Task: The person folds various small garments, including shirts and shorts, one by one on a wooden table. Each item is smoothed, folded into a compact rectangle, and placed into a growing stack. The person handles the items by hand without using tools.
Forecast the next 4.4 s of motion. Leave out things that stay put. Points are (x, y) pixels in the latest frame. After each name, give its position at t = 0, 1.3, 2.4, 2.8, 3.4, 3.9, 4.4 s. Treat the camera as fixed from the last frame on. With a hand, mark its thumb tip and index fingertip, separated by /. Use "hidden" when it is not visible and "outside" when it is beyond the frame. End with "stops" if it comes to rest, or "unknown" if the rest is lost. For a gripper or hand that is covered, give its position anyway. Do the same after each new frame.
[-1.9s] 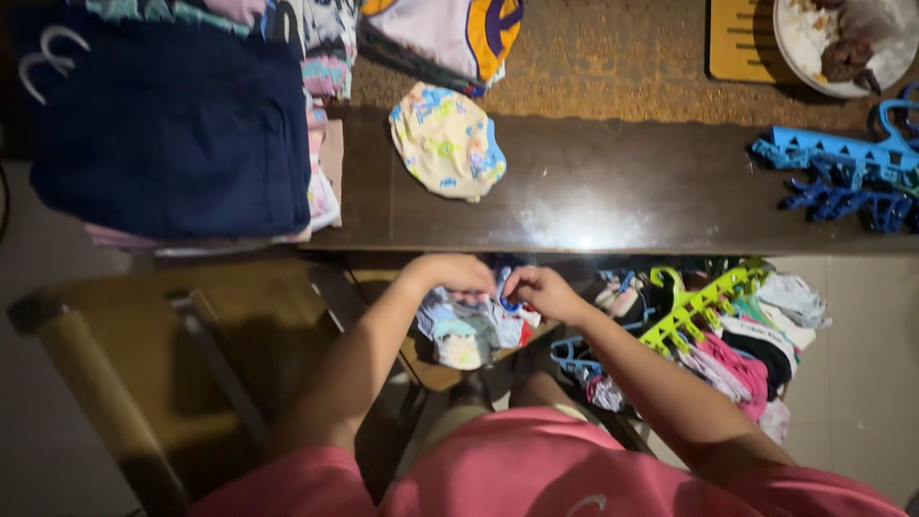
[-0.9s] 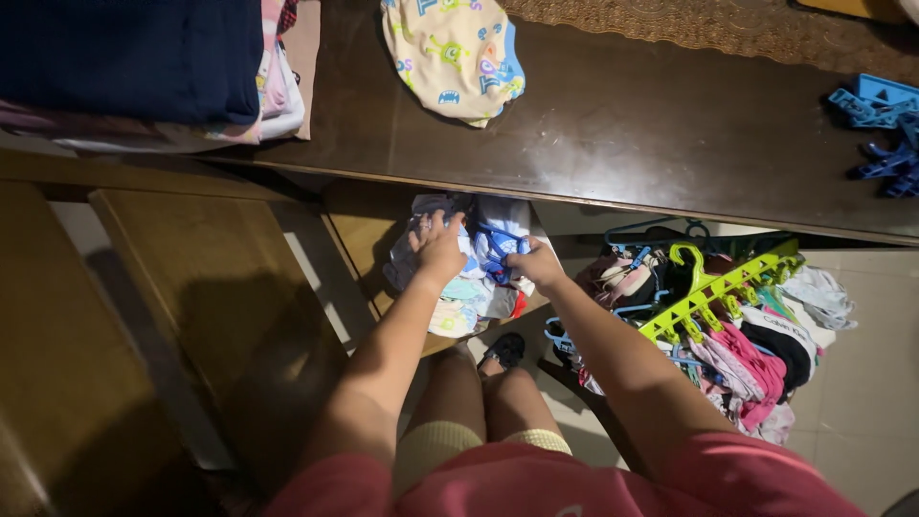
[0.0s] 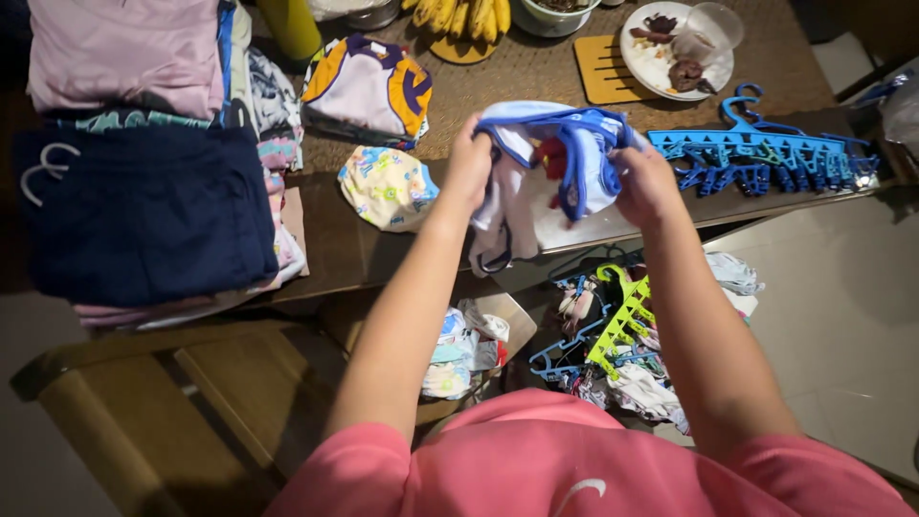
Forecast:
white tank top with navy trim: (503, 208) (537, 148) (546, 178) (528, 184) (560, 123) (595, 66) (609, 21)
blue turtle-print tank top: (577, 155) (605, 146) stops
small red garment with yellow details: (551, 158) (633, 195) stops
left hand: (490, 130)/(497, 111) (582, 98)/(597, 99) (530, 120)/(566, 131) (508, 139)/(521, 141) (528, 40)/(523, 66) outside (529, 56)/(510, 38)
right hand: (612, 155)/(605, 132) (616, 102)/(593, 111) (550, 169)/(524, 170) (583, 185)/(568, 186) (660, 91)/(647, 83) outside (681, 94)/(680, 76)

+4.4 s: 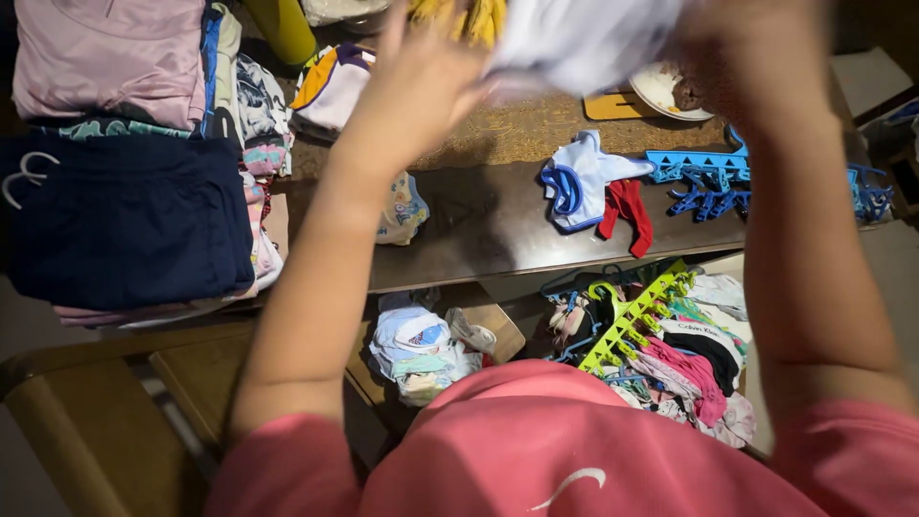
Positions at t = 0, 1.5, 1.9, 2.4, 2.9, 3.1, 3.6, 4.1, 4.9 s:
white tank top with navy trim: (577, 40) (489, 201) (491, 215) (486, 197) (503, 167) (529, 135) (494, 179) (484, 160) (494, 177)
left hand: (486, 84)/(470, 65) (468, 152)/(466, 143) (486, 143)/(497, 140) (490, 121)/(483, 132) (484, 121)/(484, 108) (467, 82)/(499, 60) (482, 103)/(494, 80) (490, 209)/(484, 199) (462, 194)/(460, 189)
right hand: (661, 109)/(661, 90) (531, 177)/(527, 163) (492, 167)/(497, 163) (505, 167)/(511, 176) (531, 176)/(542, 162) (556, 164)/(555, 152) (530, 158)/(534, 114) (516, 216)/(546, 189) (549, 216)/(537, 203)

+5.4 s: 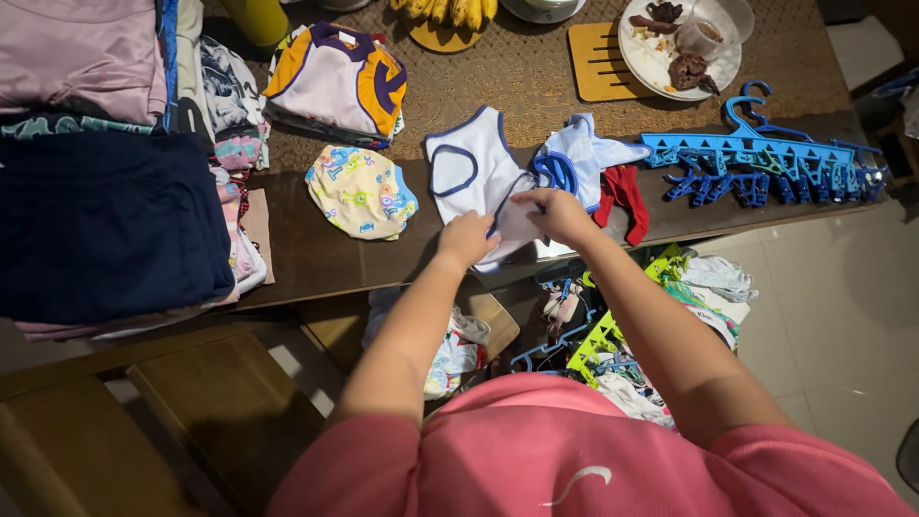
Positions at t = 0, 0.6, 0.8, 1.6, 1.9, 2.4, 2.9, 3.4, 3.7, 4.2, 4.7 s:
white tank top with navy trim: (481, 184) (487, 188) (498, 165) (504, 133) (502, 121) (479, 191) (479, 205) (472, 192) (473, 185) (477, 174) (463, 175)
left hand: (494, 239)/(487, 225) (419, 157)/(418, 149) (411, 126)/(425, 130) (393, 102)/(388, 93) (400, 65)/(419, 64) (425, 235)/(419, 236) (428, 192)/(419, 197) (435, 195)/(442, 189) (429, 189)/(443, 175) (427, 174)/(436, 142) (452, 221)/(432, 203)
right hand: (532, 220)/(515, 202) (562, 222)/(552, 201) (571, 176)/(570, 162) (608, 121)/(618, 106) (603, 70)/(604, 65) (569, 212)/(561, 203) (535, 182)/(535, 196) (517, 179)/(523, 178) (508, 196)/(516, 189) (519, 184)/(525, 152) (484, 218)/(490, 181)

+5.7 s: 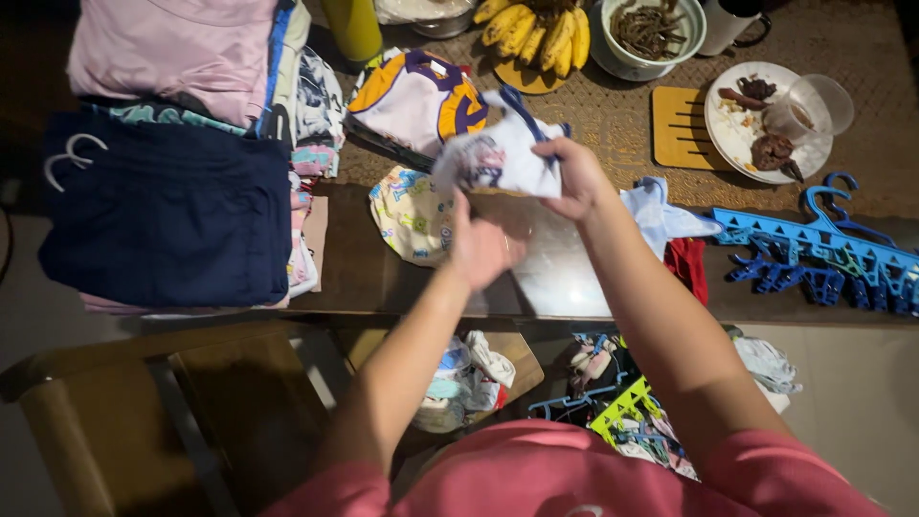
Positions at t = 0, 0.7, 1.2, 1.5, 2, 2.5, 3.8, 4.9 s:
white tank top with navy trim: (500, 155) (407, 95) (418, 106) stops
blue turtle-print tank top: (658, 215) (658, 215) (657, 228) (640, 234) (653, 224) (597, 218) (676, 266) (676, 215)
left hand: (455, 189)/(524, 203) (376, 112)/(373, 98) (458, 165)/(440, 135) (594, 247)/(596, 213) (587, 208)/(592, 211) (580, 195)/(607, 202) (621, 262)/(606, 253) (603, 185)/(617, 190)
right hand: (541, 147)/(523, 144) (461, 138)/(490, 100) (598, 202)/(631, 167) (655, 219)/(656, 214) (696, 233)/(707, 188) (583, 250)/(564, 245) (738, 320)/(715, 264) (747, 182)/(753, 114)

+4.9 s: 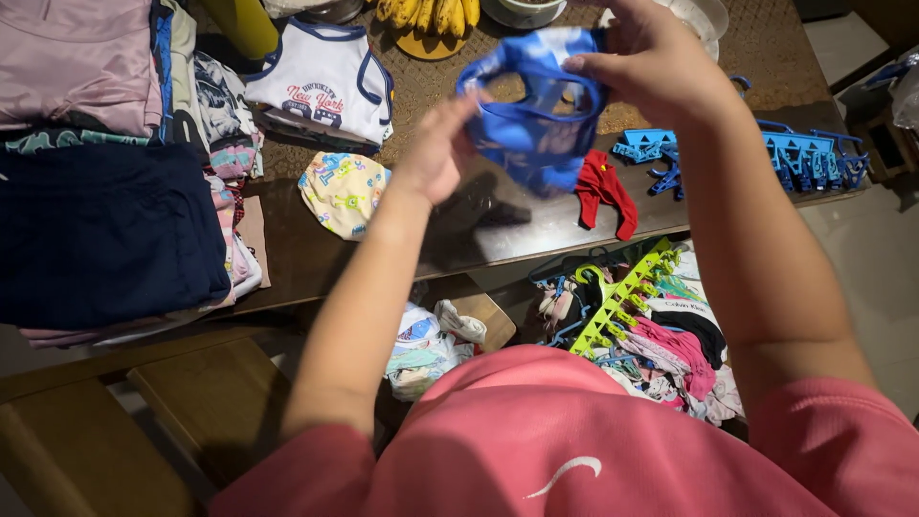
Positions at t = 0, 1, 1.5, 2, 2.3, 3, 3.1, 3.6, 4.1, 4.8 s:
blue turtle-print tank top: (534, 109) (491, 104) (477, 77) (473, 205) (464, 186) (456, 170) (460, 173) (383, 68) (307, 54) (320, 71)
small red garment with yellow details: (603, 190) (603, 190) (603, 190) (603, 190) (603, 190) (603, 190) (603, 190) (603, 190) (603, 190) (543, 187)
left hand: (471, 100)/(489, 104) outside (415, 31)/(404, 45) (442, 261)/(441, 260) (509, 253)/(475, 224) (467, 223)/(441, 216) (475, 234)/(469, 239) (356, 97)/(363, 93) (314, 108)/(256, 78) (528, 187)/(516, 154)
right hand: (572, 60)/(566, 1) (580, 37)/(575, 13) (585, 30)/(592, 17) (525, 246)/(521, 239) (506, 199)/(509, 195) (493, 176)/(505, 132) (502, 184)/(524, 147) (448, 96)/(446, 68) (430, 147)/(446, 106) (554, 184)/(552, 173)

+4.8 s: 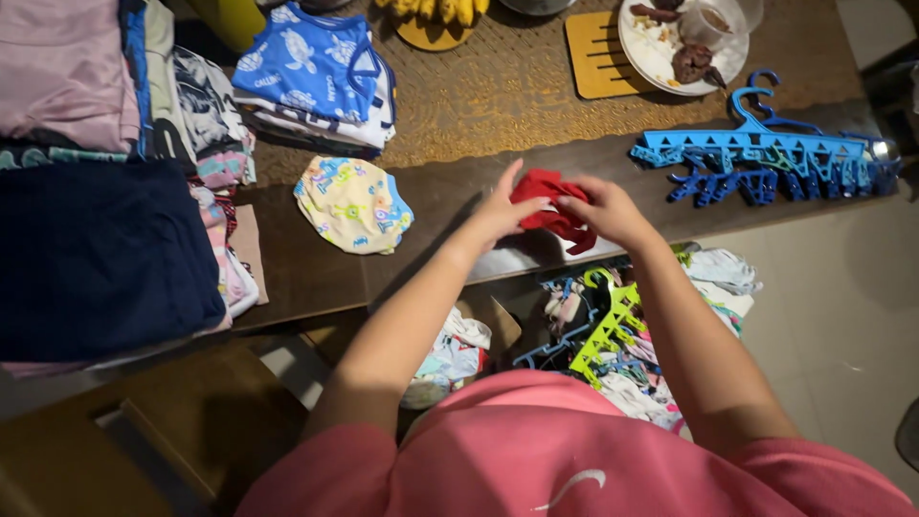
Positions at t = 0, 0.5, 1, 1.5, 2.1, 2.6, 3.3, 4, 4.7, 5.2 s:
small red garment with yellow details: (551, 205) (539, 162) (488, 207) (484, 205) (488, 199) (499, 183) (493, 166) (469, 196) (504, 180) (518, 169)
left hand: (536, 205)/(522, 168) (442, 170)/(458, 153) (455, 245)/(452, 213) (467, 220)/(466, 208) (474, 199)/(462, 179) (452, 178)/(477, 174) (455, 147)/(467, 157) (416, 210)/(405, 176) (431, 180)/(414, 183) (461, 167)/(451, 168)
right hand: (563, 202)/(560, 190) (623, 163)/(615, 143) (561, 235)/(544, 210) (520, 229)/(516, 210) (515, 173)/(506, 167) (533, 145)/(503, 142) (549, 170)/(531, 156) (553, 203)/(530, 171) (590, 165)/(600, 150) (600, 153)/(596, 138)

